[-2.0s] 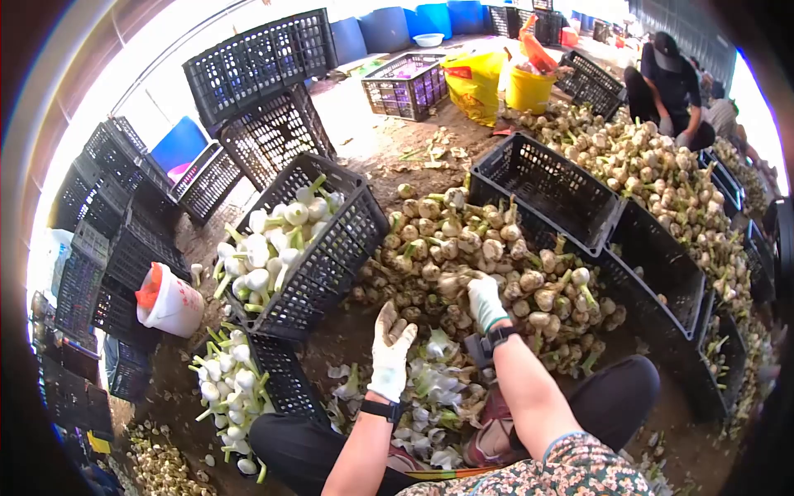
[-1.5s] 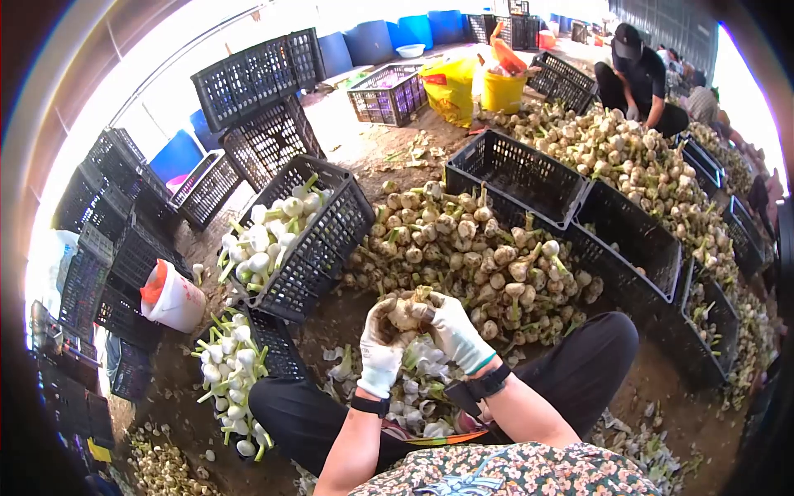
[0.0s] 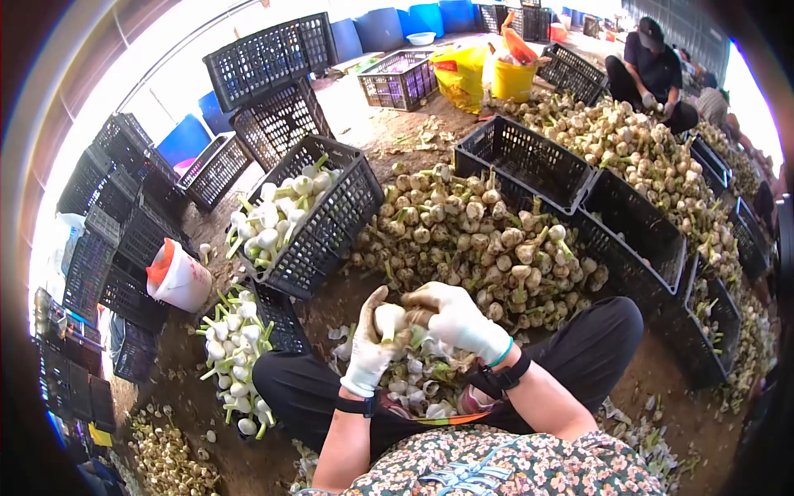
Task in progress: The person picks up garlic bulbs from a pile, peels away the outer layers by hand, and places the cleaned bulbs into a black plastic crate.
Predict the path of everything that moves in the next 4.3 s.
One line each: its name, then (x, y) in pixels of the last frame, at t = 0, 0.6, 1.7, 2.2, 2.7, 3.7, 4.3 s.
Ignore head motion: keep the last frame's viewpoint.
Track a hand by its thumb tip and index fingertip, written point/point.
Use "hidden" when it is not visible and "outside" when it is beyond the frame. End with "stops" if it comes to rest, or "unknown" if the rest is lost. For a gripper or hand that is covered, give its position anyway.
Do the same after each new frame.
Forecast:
garlic bulb: hidden hidden (457, 231) (407, 287) (402, 298) (394, 323) (392, 303)
left hand: (411, 334)/(382, 290) (387, 312)/(373, 292) (397, 254)/(408, 253) (425, 304)/(399, 272) (392, 298)/(392, 279) (416, 338)/(395, 290) (373, 296)/(381, 285)
right hand: (410, 318)/(409, 300) (399, 313)/(400, 306) (458, 232)/(461, 221) (412, 281)/(412, 268) (421, 303)/(418, 287) (415, 318)/(410, 308) (412, 290)/(415, 286)

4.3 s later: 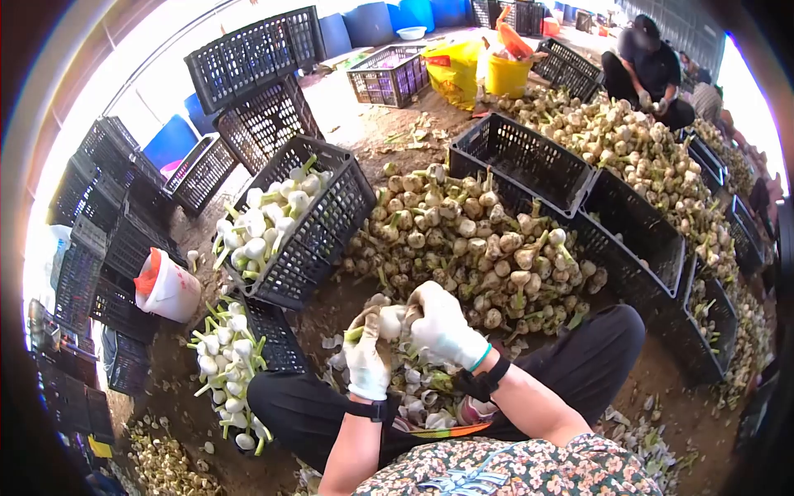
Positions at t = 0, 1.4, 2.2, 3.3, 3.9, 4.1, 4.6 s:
garlic bulb: hidden (370, 318) (380, 337) (390, 357) (390, 331) (377, 328) (408, 318)
left hand: (369, 317)/(378, 304) (395, 334)/(357, 297) (388, 341)/(376, 318) (412, 372)/(386, 323) (377, 336)/(375, 317) (340, 324)/(359, 300) (419, 317)/(415, 303)
right hand: (411, 308)/(414, 303) (381, 316)/(379, 297) (412, 342)/(402, 330) (406, 358)/(412, 346) (426, 322)/(431, 315) (455, 327)/(458, 314) (428, 316)/(429, 310)

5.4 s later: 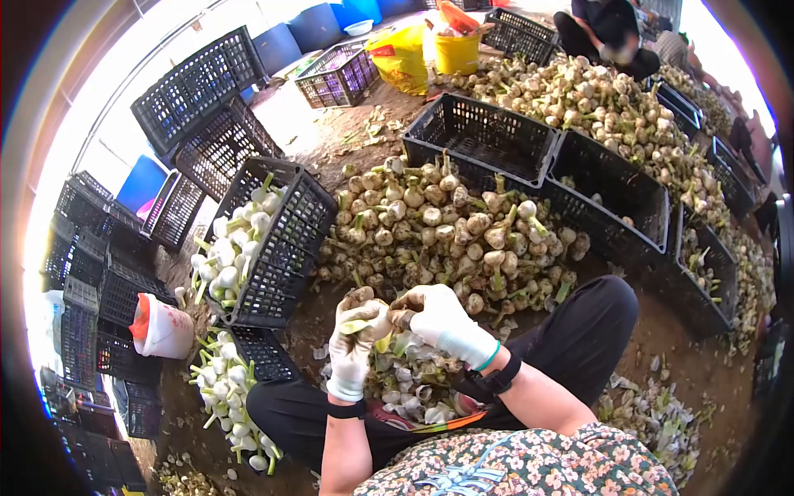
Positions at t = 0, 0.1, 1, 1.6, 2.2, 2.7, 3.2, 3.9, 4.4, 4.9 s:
garlic bulb: (373, 320) (375, 322) (368, 310) (241, 178) hidden hidden hidden hidden hidden hidden
garlic bulb: hidden hidden hidden hidden (384, 289) (377, 326) (384, 331) (386, 338) (380, 347) (365, 361)
left hand: (378, 329)/(373, 312) (388, 329)/(382, 316) (335, 312)/(345, 293) (244, 222)/(263, 207) (405, 298)/(372, 269) (412, 340)/(365, 308) (418, 347)/(367, 313) (354, 329)/(387, 322) (400, 357)/(367, 321) (391, 372)/(357, 329)
right hand: (396, 316)/(395, 310) (396, 318)/(396, 313) (382, 328)/(376, 302) (477, 223)/(474, 218) (412, 293)/(411, 278) (396, 319)/(387, 303) (391, 324)/(386, 307) (421, 335)/(401, 322) (413, 338)/(398, 330) (384, 358)/(379, 345)

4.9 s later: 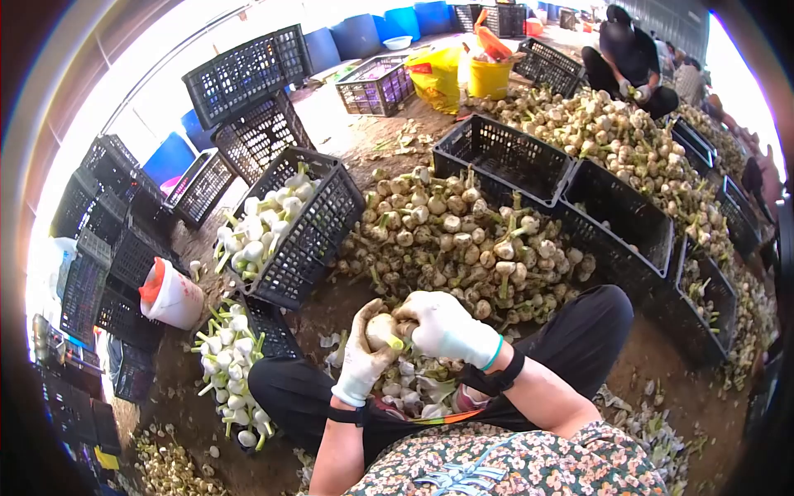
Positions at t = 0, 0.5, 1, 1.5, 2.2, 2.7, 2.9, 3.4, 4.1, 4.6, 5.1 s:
garlic bulb: (382, 331) (380, 313) (390, 311) (399, 299) (404, 295) (298, 181) hidden hidden hidden hidden hidden
garlic bulb: (504, 249) (504, 249) (504, 249) (504, 249) (504, 249) (508, 246) (506, 242) (498, 237) (388, 305) (395, 321) (380, 317)
left hand: (405, 345)/(379, 302) (387, 319)/(367, 302) (366, 305)/(376, 290) (388, 297)/(388, 284) (385, 296)/(389, 285) (283, 201)/(298, 190) (358, 235)/(367, 232) (415, 294)/(400, 282) (405, 319)/(372, 289) (358, 314)/(374, 304) (390, 328)/(362, 302)
right hand: (401, 328)/(398, 316) (401, 326)/(402, 319) (426, 302)/(431, 298) (413, 297)/(416, 291) (425, 287)/(423, 281) (505, 240)/(514, 239) (507, 237)/(520, 234) (494, 242)/(499, 232) (393, 297)/(390, 284) (418, 312)/(398, 294) (411, 322)/(399, 313)

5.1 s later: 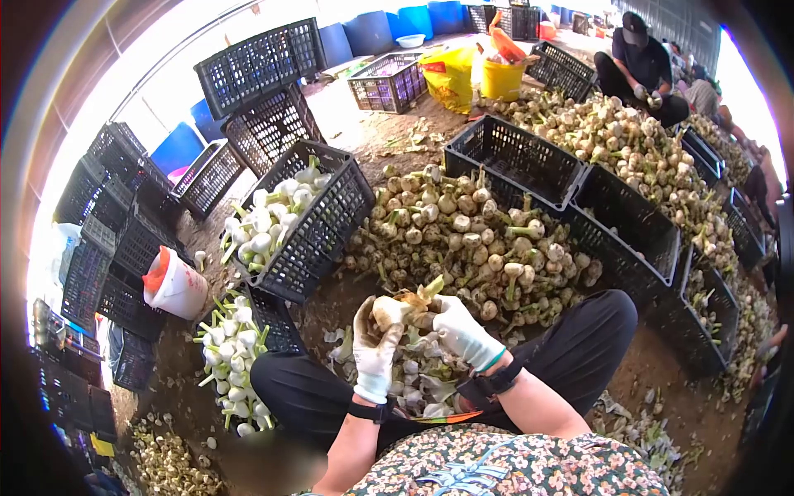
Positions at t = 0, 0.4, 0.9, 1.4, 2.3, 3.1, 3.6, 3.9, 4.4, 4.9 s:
garlic bulb: (388, 314) (394, 321) (388, 327) (372, 333) (369, 329) hidden hidden hidden hidden hidden
garlic bulb: hidden hidden hidden hidden hidden hidden (411, 234) (372, 281) (374, 310) (384, 311)
left hand: (399, 325)/(372, 298) (397, 323)/(392, 312) (400, 326)/(384, 304) (388, 349)/(366, 307) (361, 328)/(358, 311) (273, 222)/(292, 207) (378, 283)/(360, 268) (388, 300)/(359, 270) (393, 327)/(357, 292) (380, 311)/(380, 295)
right hand: (420, 320)/(408, 311) (415, 316)/(407, 304) (421, 312)/(410, 301) (405, 316)/(398, 301) (408, 306)/(409, 299) (417, 246)/(426, 241) (418, 232)/(417, 223) (383, 270)/(381, 269) (389, 306)/(382, 292) (415, 309)/(403, 299)

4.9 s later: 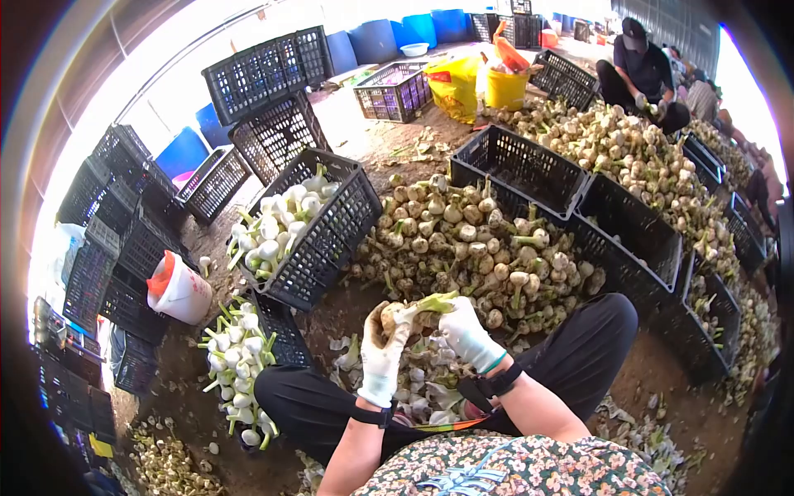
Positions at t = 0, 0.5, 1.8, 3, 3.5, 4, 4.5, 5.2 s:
garlic bulb: (395, 319) (394, 332) (382, 300) hidden hidden hidden hidden hidden
garlic bulb: hidden hidden hidden (389, 279) (384, 296) (384, 301) (397, 328) (398, 336)
left hand: (391, 319)/(391, 303) (407, 346)/(387, 305) (358, 300)/(365, 287) (408, 296)/(371, 267) (406, 313)/(358, 269) (412, 325)/(369, 277) (381, 326)/(384, 309) (397, 350)/(390, 313)
right hand: (425, 317)/(413, 307) (440, 311)/(436, 300) (445, 301)/(447, 297) (391, 270)/(392, 264) (401, 290)/(392, 275) (409, 298)/(397, 271) (440, 331)/(421, 315) (439, 308)/(434, 300)

